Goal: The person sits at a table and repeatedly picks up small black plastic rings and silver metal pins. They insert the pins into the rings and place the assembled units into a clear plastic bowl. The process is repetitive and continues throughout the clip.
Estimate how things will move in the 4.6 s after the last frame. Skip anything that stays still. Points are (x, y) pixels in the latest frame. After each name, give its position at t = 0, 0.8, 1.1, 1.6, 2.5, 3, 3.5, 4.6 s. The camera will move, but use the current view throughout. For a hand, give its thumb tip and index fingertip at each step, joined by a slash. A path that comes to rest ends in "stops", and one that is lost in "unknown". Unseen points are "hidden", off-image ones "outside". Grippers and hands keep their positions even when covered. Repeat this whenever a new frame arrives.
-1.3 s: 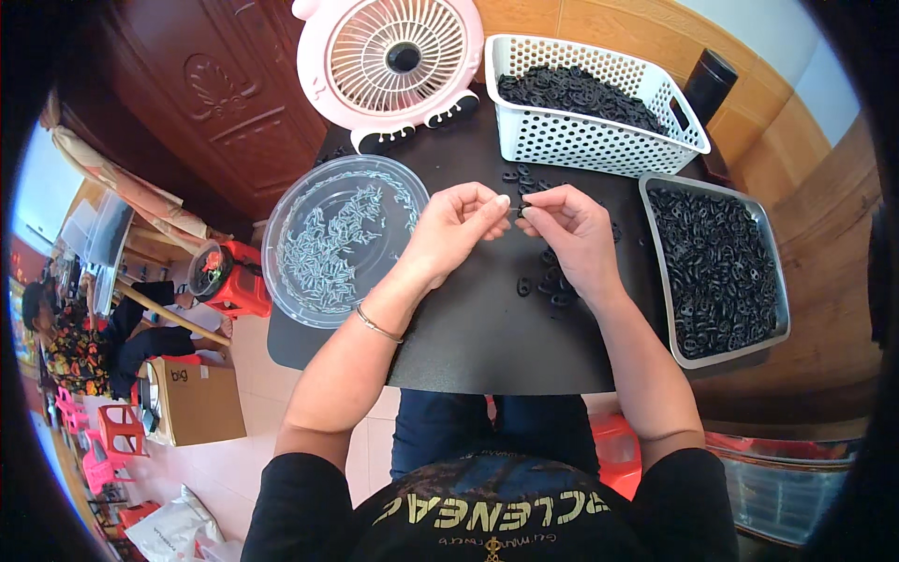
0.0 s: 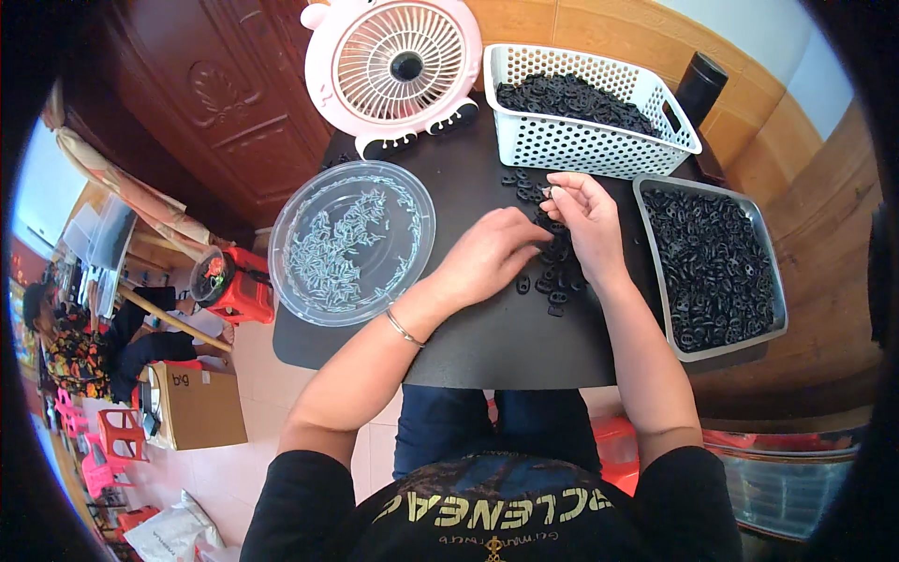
silver metal pin: (546, 191) (533, 201) (531, 202) (519, 210) (517, 212) (518, 212) hidden hidden
left hand: (530, 251)/(543, 237) (516, 257)/(518, 245) (508, 217)/(513, 209) (497, 206)/(503, 194) (500, 211)/(499, 199) (504, 214)/(508, 193) (509, 221)/(514, 196) (512, 222)/(518, 196)
right hand: (557, 191)/(551, 182) (540, 205)/(540, 196) (537, 204)/(538, 194) (529, 218)/(529, 204) stops

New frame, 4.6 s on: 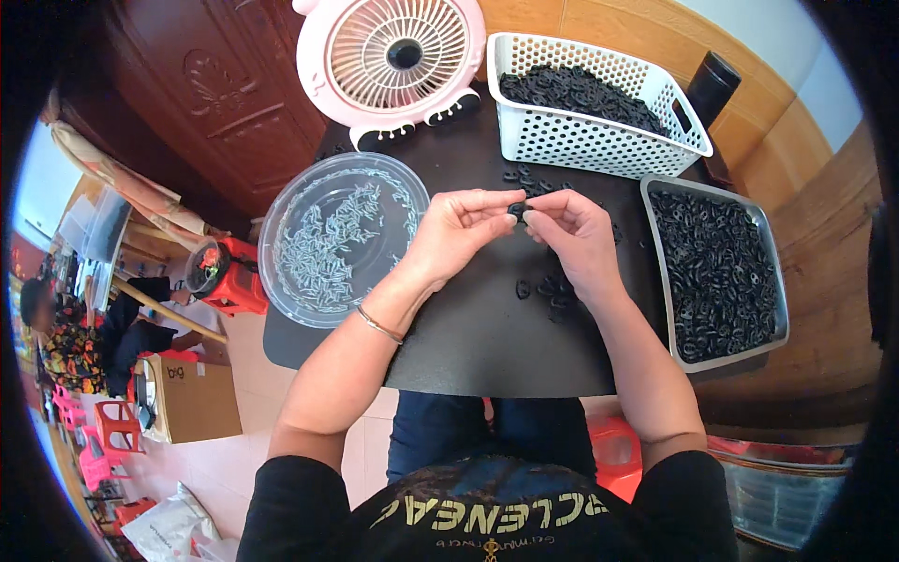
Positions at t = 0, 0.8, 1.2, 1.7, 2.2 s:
small black plastic ring: (517, 211) (517, 218) (518, 232) (520, 230) (525, 235)
right hand: (532, 217)/(532, 209) (521, 236)/(517, 204) (517, 247)/(515, 222) stops

